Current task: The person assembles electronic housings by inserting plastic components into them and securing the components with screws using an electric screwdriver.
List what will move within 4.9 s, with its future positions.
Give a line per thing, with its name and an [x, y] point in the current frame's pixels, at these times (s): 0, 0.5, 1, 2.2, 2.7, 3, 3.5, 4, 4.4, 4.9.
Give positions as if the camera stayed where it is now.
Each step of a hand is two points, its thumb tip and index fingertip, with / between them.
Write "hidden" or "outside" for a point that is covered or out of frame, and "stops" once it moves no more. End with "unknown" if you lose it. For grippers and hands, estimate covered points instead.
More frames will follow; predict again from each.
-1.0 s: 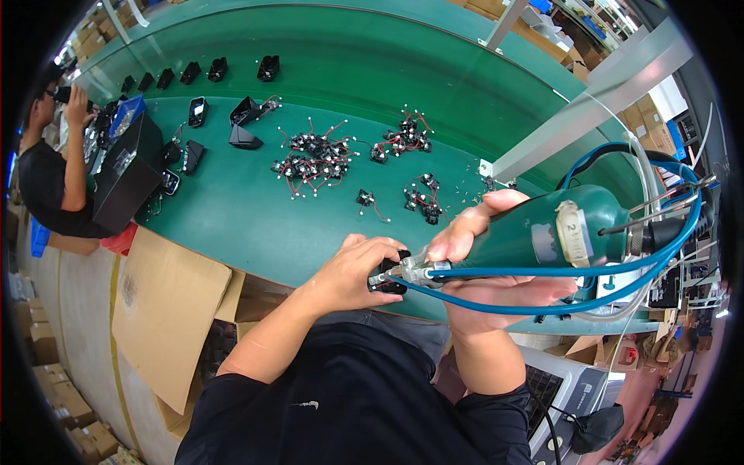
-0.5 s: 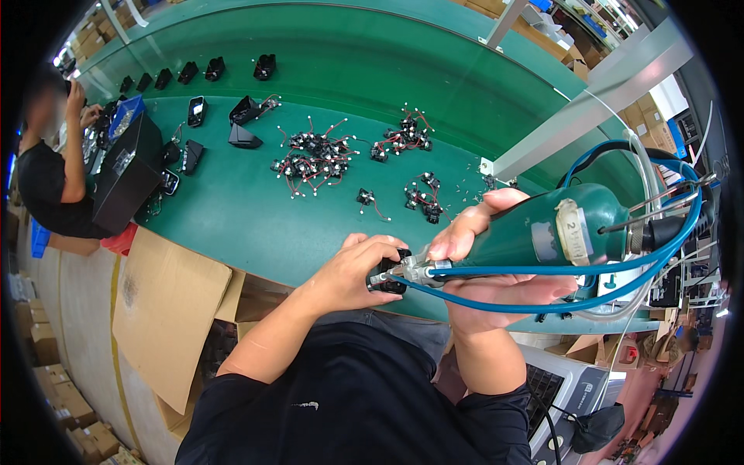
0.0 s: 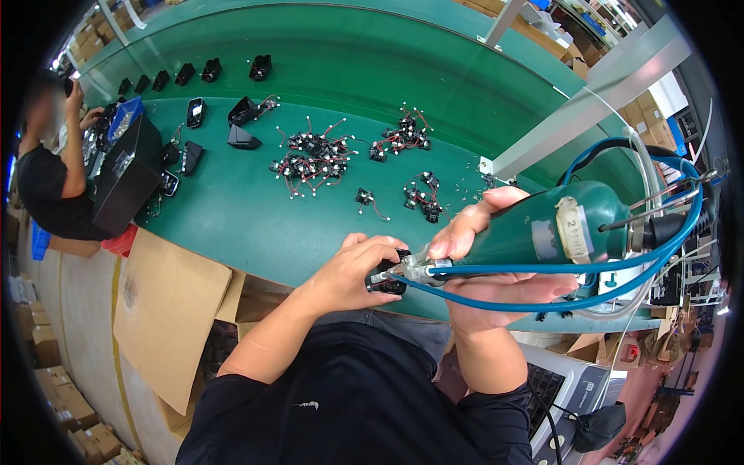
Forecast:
green electric screwdriver: [537, 232] [538, 237] [512, 252] [639, 148] stops
black plastic housing: [387, 273] [388, 276] [384, 275] [279, 70] stops
black plastic housing: [243, 138] [243, 138] [243, 138] [248, 140] [239, 192] [247, 270] [339, 265] [338, 249] [359, 254] [383, 264]
small black plastic insert: hidden hidden hidden hidden hidden [391, 240] [389, 269] [370, 266] [379, 268] hidden
left hand: [394, 297]/[397, 262] [395, 299]/[398, 261] [393, 299]/[401, 249] [265, 145]/[251, 135] [259, 202]/[246, 171] [280, 275]/[249, 223] [359, 283]/[354, 220] [370, 278]/[372, 218] [376, 282]/[385, 234] [398, 297]/[402, 246]
right hand: [585, 315]/[484, 188] [584, 315]/[485, 192] [528, 270]/[431, 209] [375, 217]/[381, 181] [362, 209]/[362, 191] [378, 249]/[390, 234] [391, 271]/[394, 267] [377, 276]/[376, 266] [382, 279]/[384, 269] [444, 297]/[461, 268]

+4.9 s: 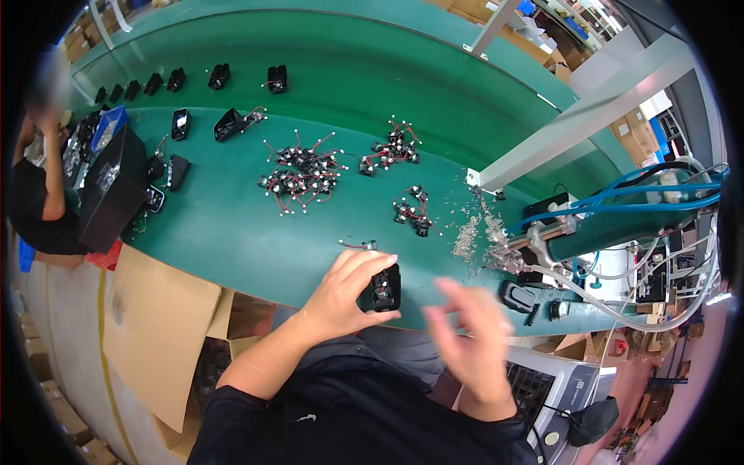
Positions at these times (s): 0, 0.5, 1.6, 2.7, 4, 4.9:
green electric screwdriver: [610, 229] [592, 202] [555, 254] [547, 238] [580, 240] [619, 182]
black plastic housing: [385, 287] [405, 277] [396, 276] [399, 281] [338, 115] [315, 80]
left hand: [391, 311]/[395, 262] [406, 298]/[400, 268] [405, 303]/[395, 286] [403, 308]/[404, 261] [340, 142]/[350, 95] [230, 145]/[218, 104]
right hand: [440, 311]/[456, 283] [663, 243]/[596, 143] [606, 310]/[522, 205] [612, 290]/[514, 185] [570, 225]/[580, 190] [382, 258]/[389, 241]

